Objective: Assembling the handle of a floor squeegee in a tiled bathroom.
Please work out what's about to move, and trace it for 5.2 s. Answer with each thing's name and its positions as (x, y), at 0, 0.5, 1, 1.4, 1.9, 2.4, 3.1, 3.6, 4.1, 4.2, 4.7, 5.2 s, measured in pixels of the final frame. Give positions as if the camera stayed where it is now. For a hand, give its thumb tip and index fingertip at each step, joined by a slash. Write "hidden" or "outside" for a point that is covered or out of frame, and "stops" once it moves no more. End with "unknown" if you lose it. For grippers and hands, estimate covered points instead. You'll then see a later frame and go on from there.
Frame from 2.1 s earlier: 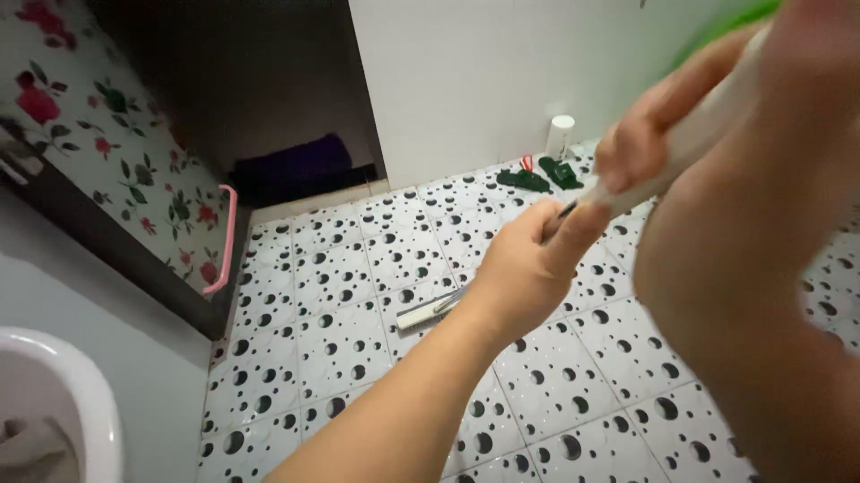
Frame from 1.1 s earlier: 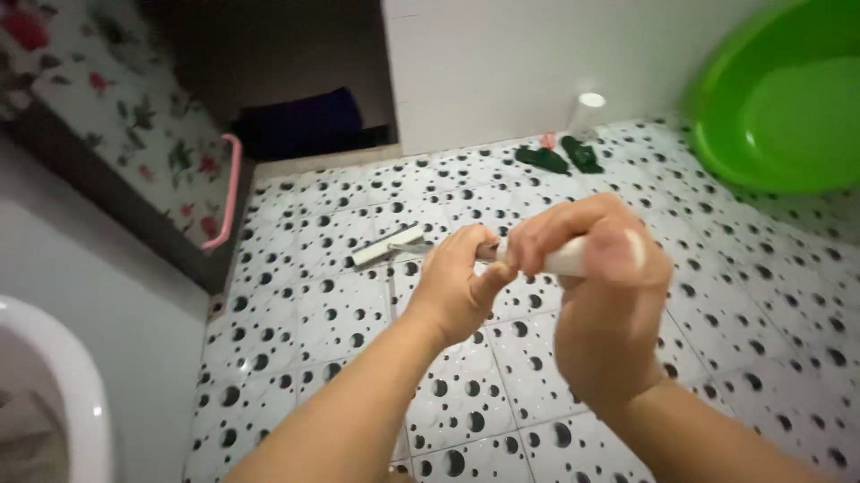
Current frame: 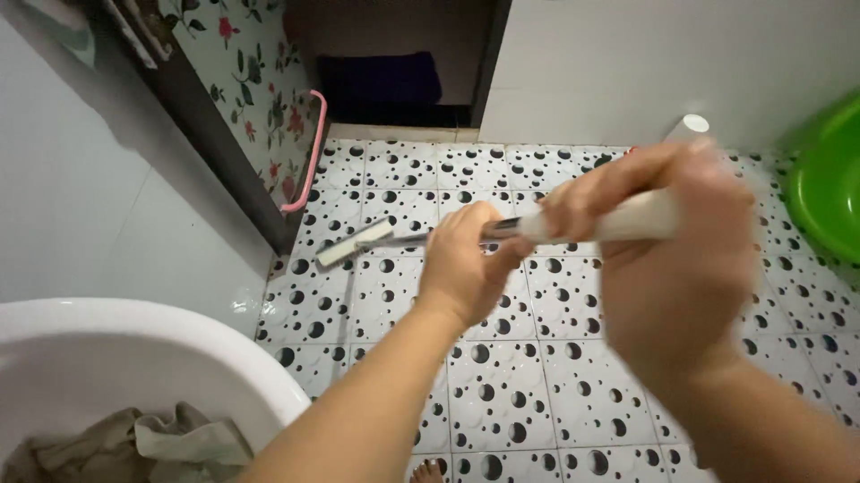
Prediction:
long-handled floor squeegee brush with white grip: (414, 240) (389, 250) (374, 257) (328, 241) (314, 233) (285, 251) (264, 258) (316, 196) (337, 147) (335, 135) (331, 130) (358, 125)
left hand: (540, 250)/(500, 238) (521, 251)/(483, 255) (487, 247)/(468, 258) (422, 269)/(405, 273) (435, 243)/(429, 257) (475, 185)/(450, 226) (444, 207)/(429, 236) (452, 179)/(453, 203) (451, 112)/(456, 151) (450, 122)/(454, 146) (458, 102)/(455, 150) (487, 118)/(486, 143)
right hand: (687, 164)/(613, 200) (630, 151)/(585, 231) (660, 143)/(588, 251) (419, 291)/(416, 325) (402, 240)/(389, 273) (441, 44)/(426, 180) (319, 78)/(353, 132) (399, 149)/(396, 196) (406, 80)/(420, 128) (402, 105)/(406, 144) (408, 66)/(423, 119) (442, 93)/(451, 117)

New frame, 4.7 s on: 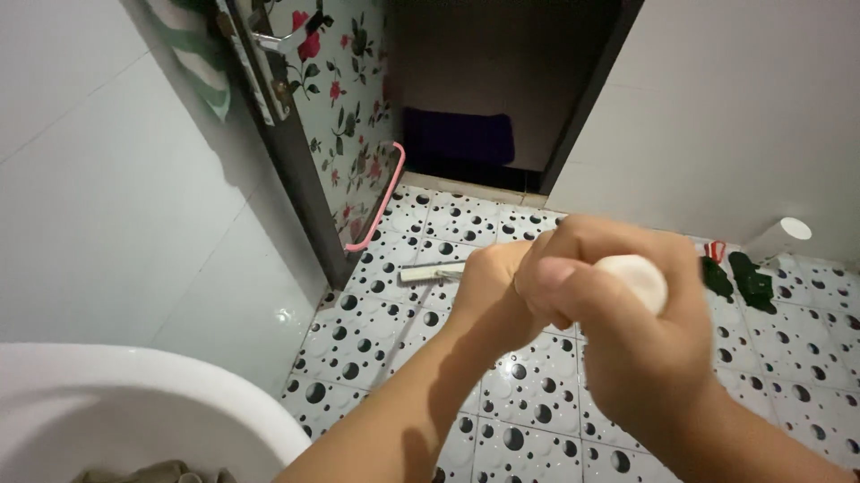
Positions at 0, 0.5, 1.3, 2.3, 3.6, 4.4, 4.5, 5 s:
long-handled floor squeegee brush with white grip: (451, 274) (478, 271) (482, 276) (465, 276) (448, 297) (460, 304) (469, 315) (452, 298)
left hand: (581, 256)/(564, 294) (610, 277)/(600, 295) (601, 268)/(574, 292) (573, 262)/(567, 274) (577, 262)/(571, 289) (585, 286)/(572, 309) (605, 303)/(589, 310) (549, 317)/(539, 328)
right hand: (566, 273)/(567, 318) (595, 300)/(591, 309) (616, 265)/(610, 261) (673, 202)/(604, 256) (624, 250)/(591, 301) (598, 243)/(587, 296) (659, 228)/(647, 307) (543, 318)/(542, 353)

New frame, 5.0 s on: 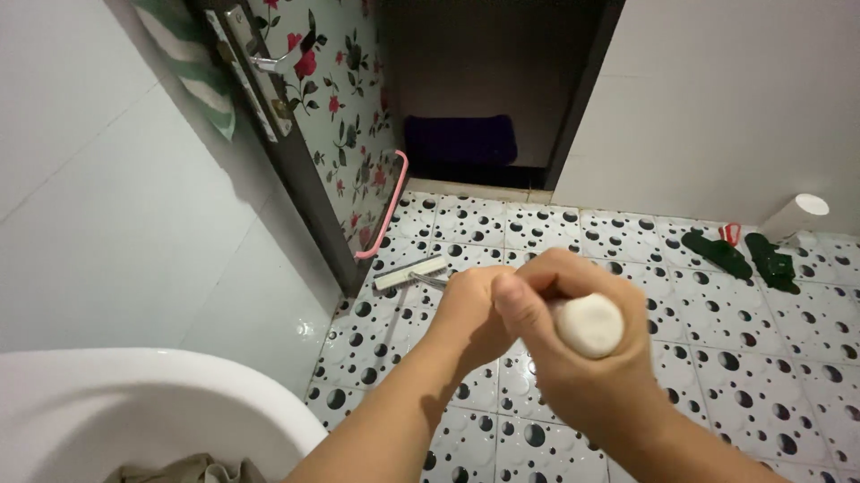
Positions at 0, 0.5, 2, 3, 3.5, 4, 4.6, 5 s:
long-handled floor squeegee brush with white grip: (435, 283) (434, 278) (419, 270) (466, 246) (487, 221) (434, 151) (406, 131) (436, 137)
left hand: (532, 298)/(525, 310) (528, 299)/(523, 306) (503, 268)/(496, 273) (556, 224)/(552, 236) (576, 201)/(566, 228) (488, 171)/(485, 167) (445, 156)/(445, 146) (503, 134)/(495, 125)
right hand: (505, 287)/(509, 320) (494, 292)/(502, 317) (489, 275)/(485, 301) (573, 196)/(563, 212) (616, 131)/(602, 163) (505, 134)/(491, 148) (460, 97)/(456, 117) outside/(559, 30)

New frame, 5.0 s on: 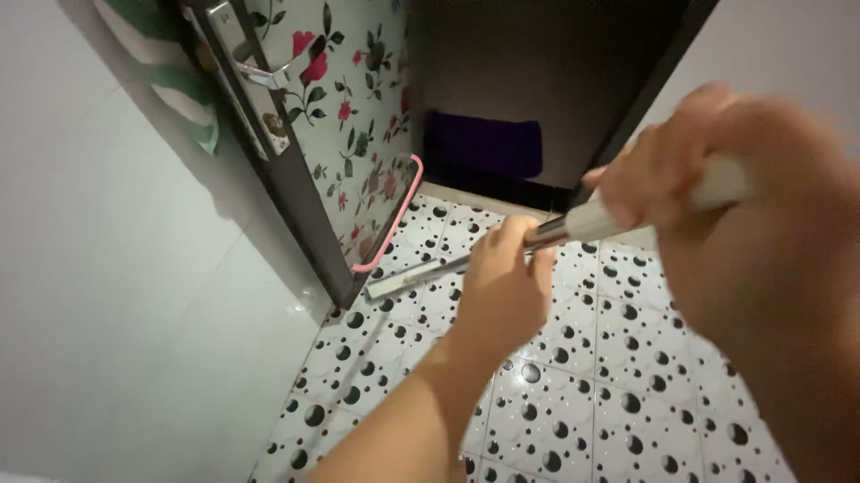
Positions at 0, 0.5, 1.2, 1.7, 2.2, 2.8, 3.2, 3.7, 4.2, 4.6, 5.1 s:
long-handled floor squeegee brush with white grip: (457, 263) (483, 333) (486, 348) (472, 420) (441, 342) (459, 380) (453, 414) (427, 362) (458, 393) (454, 309) (476, 381)
left hand: (549, 248)/(541, 233) (562, 352)/(541, 353) (570, 356)/(558, 374) (626, 364)/(635, 368) (527, 372)/(522, 374) (572, 363)/(571, 369) (562, 404)/(567, 412) (523, 381)/(532, 382) (603, 402)/(600, 397) (521, 340)/(519, 330) (677, 359)/(650, 337)
right hand: (717, 132)/(694, 191) (619, 394)/(600, 426) (669, 408)/(640, 446) outside/(782, 421) (592, 418)/(574, 451) (760, 412)/(685, 456) outside (554, 439)/(531, 457) (655, 449)/(603, 461) (501, 376)/(484, 381) (624, 340)/(604, 304)

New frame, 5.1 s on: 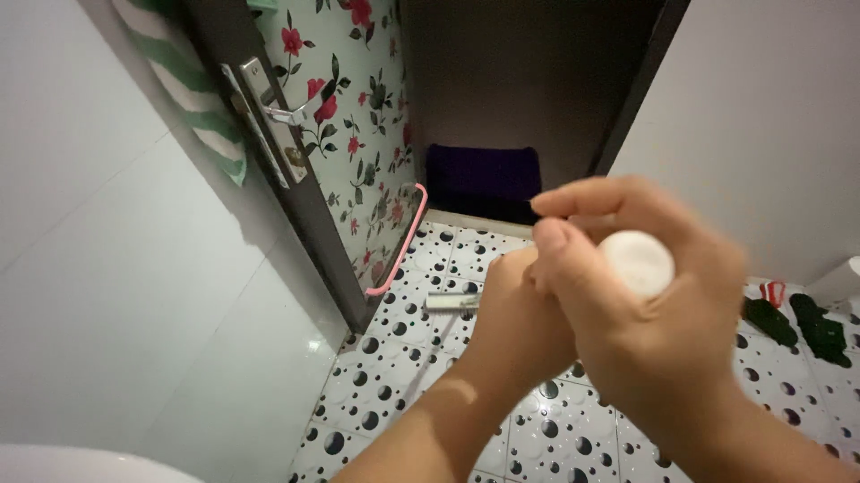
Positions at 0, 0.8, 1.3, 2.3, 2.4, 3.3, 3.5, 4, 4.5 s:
long-handled floor squeegee brush with white grip: (469, 303) (483, 301) (490, 285) (465, 293) (464, 300) (467, 304) (482, 321) (450, 309) (496, 321)
left hand: (624, 280)/(608, 274) (642, 253)/(630, 253) (558, 314)/(556, 306) (535, 299)/(535, 297) (564, 279)/(558, 278) (592, 276)/(563, 271) (642, 277)/(600, 291) (534, 308)/(528, 298) (649, 293)/(632, 274)
right hand: (554, 228)/(545, 216) (607, 181)/(602, 136) (585, 305)/(590, 297) (582, 275)/(585, 257) (619, 227)/(622, 200) (685, 172)/(678, 170) (768, 120)/(758, 127) (587, 290)/(596, 284) (773, 173)/(777, 149)

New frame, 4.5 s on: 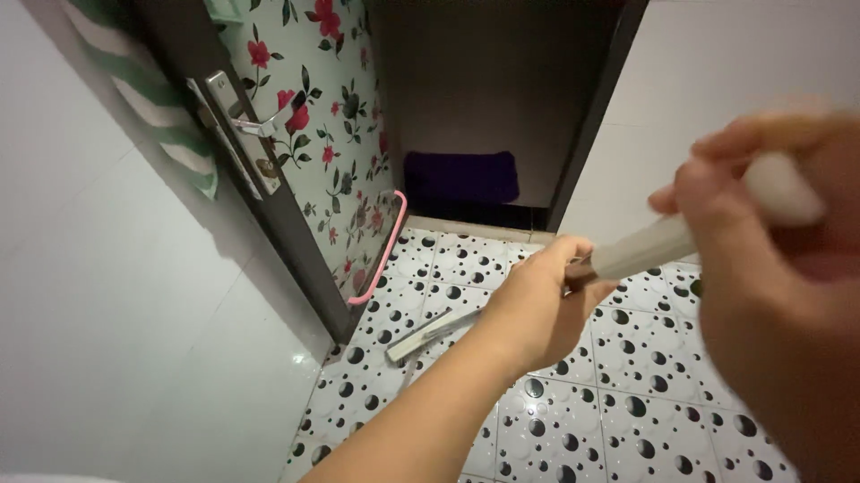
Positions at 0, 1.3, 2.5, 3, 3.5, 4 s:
long-handled floor squeegee brush with white grip: (466, 319) (422, 264) (434, 217) (456, 276) (431, 264) (436, 241)
left hand: (613, 284)/(597, 266) (486, 283)/(477, 257) (477, 339)/(454, 278) (543, 313)/(491, 244) (505, 311)/(462, 247) (497, 314)/(460, 282)
right hand: (706, 161)/(709, 139) (499, 266)/(505, 252) (480, 180)/(495, 167) (526, 287)/(539, 273) (477, 269)/(492, 265) (465, 244)/(476, 240)

